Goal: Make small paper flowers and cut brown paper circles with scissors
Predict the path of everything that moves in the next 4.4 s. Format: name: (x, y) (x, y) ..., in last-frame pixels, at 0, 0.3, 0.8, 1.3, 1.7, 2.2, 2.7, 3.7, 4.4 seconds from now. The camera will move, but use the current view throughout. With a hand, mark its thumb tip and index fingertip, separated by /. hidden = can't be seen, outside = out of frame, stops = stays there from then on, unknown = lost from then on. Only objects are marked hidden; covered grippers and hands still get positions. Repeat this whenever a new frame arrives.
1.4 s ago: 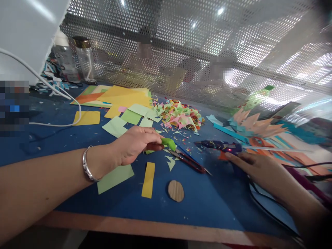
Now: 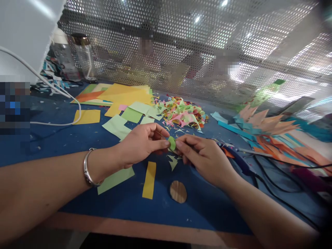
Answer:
small green paper leaf: (172, 143) (172, 140) (169, 140) (172, 141) (173, 140) (171, 140) (171, 141) (171, 143) (156, 133)
left hand: (172, 143)/(168, 138) (172, 140)/(166, 137) (171, 141)/(163, 136) (175, 141)/(165, 138) (175, 141)/(167, 138) (173, 145)/(165, 136) (175, 144)/(170, 135) (177, 148)/(173, 146) (161, 142)/(164, 137)
right hand: (176, 142)/(177, 154) (172, 143)/(173, 151) (176, 143)/(177, 152) (172, 146)/(176, 152) (174, 144)/(177, 150) (174, 145)/(177, 152) (175, 146)/(177, 152) (177, 148)/(178, 154) (173, 196)/(174, 186)

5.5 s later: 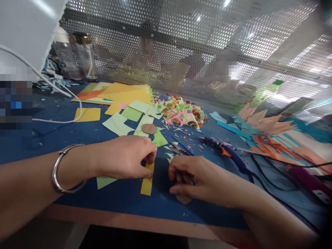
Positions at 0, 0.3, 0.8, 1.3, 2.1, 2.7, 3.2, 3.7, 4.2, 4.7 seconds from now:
brown paper circle: (183, 195) (183, 191) (183, 191) (184, 190) (179, 182) stops
yellow paper strip: (147, 178) (148, 177) (148, 177) (148, 177) (148, 177) (148, 177) (148, 180) (168, 151) (172, 150) (170, 145)
small dark-handled scissors: (177, 149) (177, 149) (177, 149) (177, 149) (181, 150) (187, 147) (187, 149) (190, 144) (182, 141) (187, 142)
left hand: (151, 174)/(149, 165) (153, 183)/(149, 167) (154, 141)/(152, 136) (158, 146)/(155, 143) (151, 172)/(152, 162) (153, 174)/(151, 159) (152, 168)/(148, 169) (172, 151)/(159, 141) (176, 148)/(159, 142) (176, 149)/(172, 145)
right hand: (173, 193)/(176, 187) (177, 200)/(174, 186) (179, 200)/(177, 187) (179, 199)/(181, 188) (185, 156)/(187, 159) (185, 148)/(189, 154) (184, 150)/(187, 155) (187, 142)/(189, 147) (177, 147)/(181, 139) (178, 145)/(176, 132)

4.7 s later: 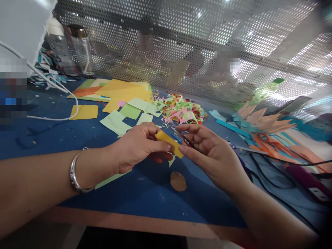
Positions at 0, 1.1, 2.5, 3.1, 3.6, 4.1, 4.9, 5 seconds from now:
yellow paper strip: (170, 143) (160, 128) (161, 130) (163, 133) (164, 134) (165, 136) stops
left hand: (175, 147)/(172, 144) (167, 133)/(168, 131) (171, 136)/(169, 133) (174, 139)/(172, 135) (174, 139)/(169, 137) (176, 142)/(168, 140) (173, 141)/(168, 138) (172, 140)/(168, 138)
right hand: (178, 144)/(176, 131) (179, 144)/(178, 141) (180, 145)/(178, 143) stops

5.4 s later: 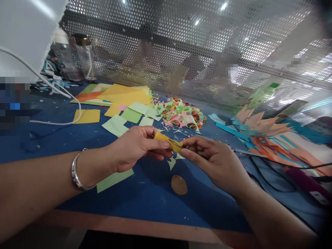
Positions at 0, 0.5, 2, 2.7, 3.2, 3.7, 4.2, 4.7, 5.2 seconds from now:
yellow paper strip: (168, 141) (168, 145) (170, 149) (170, 148) (173, 150) (173, 151) (174, 153) (174, 155) (174, 157)
left hand: (174, 146)/(167, 146) (178, 150)/(167, 149) (182, 152)/(176, 155) (179, 150)/(172, 154) (176, 148)/(172, 153) (176, 147)/(173, 153) (177, 149)/(173, 155) (180, 151)/(173, 158) (182, 152)/(172, 159)
right hand: (179, 151)/(178, 149) (179, 152)/(178, 151) (178, 153)/(177, 154) (179, 153)/(177, 153) (180, 153)/(178, 154) (180, 153)/(178, 154) stops

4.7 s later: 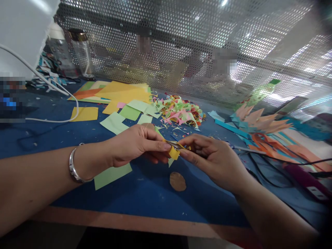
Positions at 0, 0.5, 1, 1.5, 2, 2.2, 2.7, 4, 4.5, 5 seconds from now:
yellow paper strip: (173, 152) (172, 153) (179, 161) (177, 163) (158, 163) (148, 167) stops
small dark-handled scissors: (183, 147) (183, 148) (183, 149) (184, 150) (185, 147) (186, 148) (185, 149) (180, 152) (179, 154) hidden
thin yellow paper sliver: hidden hidden (180, 146) (177, 146) (156, 138) (150, 135) (140, 131) (157, 129) (161, 134) (162, 134)
left hand: (178, 148)/(171, 154) (180, 149)/(170, 156) (179, 151)/(171, 156) (178, 153)/(167, 156) (166, 149)/(152, 157) (151, 143)/(139, 148) (142, 126)/(140, 120) (160, 126)/(156, 123) (164, 136)/(160, 125) (167, 141)/(161, 129)
right hand: (178, 151)/(175, 151) (176, 152)/(174, 152) (176, 153)/(174, 153) (174, 153)/(173, 152) (176, 149)/(175, 147) (175, 151)/(175, 145) (175, 152)/(174, 144) (176, 154)/(177, 151) (176, 153)/(181, 150) (171, 152)/(164, 153)

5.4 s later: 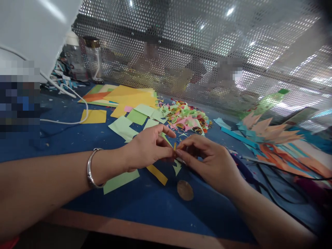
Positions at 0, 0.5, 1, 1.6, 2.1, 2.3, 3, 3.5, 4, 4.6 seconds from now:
thin yellow paper sliver: (175, 147) (175, 152) (181, 149) (177, 151) (177, 152) (176, 152) (180, 151) (179, 153) (176, 155) (179, 155)
left hand: (177, 153)/(175, 139) (178, 159)/(176, 141) (180, 157)/(175, 141) (177, 156)/(172, 140) (177, 151)/(172, 140) (177, 151)/(171, 141) (178, 154)/(173, 143) (181, 156)/(175, 143) (178, 163)/(175, 144) (177, 163)/(173, 148)
right hand: (177, 150)/(177, 152) (175, 155)/(178, 154) (176, 152)/(180, 148) (178, 151)/(180, 150) (177, 153)/(179, 152) (176, 154)/(178, 153) (173, 158)/(177, 149) (174, 156)/(178, 155) (174, 155)/(179, 157) (182, 143)/(183, 157)

